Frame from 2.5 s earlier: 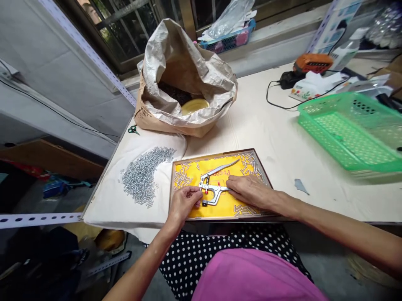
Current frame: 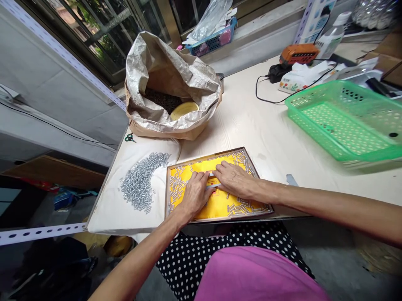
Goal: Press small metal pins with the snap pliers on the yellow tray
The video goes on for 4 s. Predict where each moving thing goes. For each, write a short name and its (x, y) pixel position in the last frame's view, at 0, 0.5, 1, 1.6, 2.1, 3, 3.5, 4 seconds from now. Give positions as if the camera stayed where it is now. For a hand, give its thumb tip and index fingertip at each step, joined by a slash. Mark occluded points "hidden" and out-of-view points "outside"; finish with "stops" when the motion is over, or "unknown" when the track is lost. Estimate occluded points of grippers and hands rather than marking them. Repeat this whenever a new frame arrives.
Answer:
silver snap pliers: (209, 183) (205, 178) (200, 186) (191, 182) (206, 187) stops
left hand: (214, 187)/(212, 176) (213, 189)/(217, 182) (188, 191)/(191, 187) (153, 194)/(155, 198) (192, 196)/(191, 196) (190, 190)/(188, 193) (196, 195)/(196, 198) (199, 197)/(197, 202)
right hand: (219, 182)/(217, 178) (218, 179)/(219, 173) (211, 188)/(218, 185) (205, 186)/(208, 190) (222, 189)/(226, 193) stops

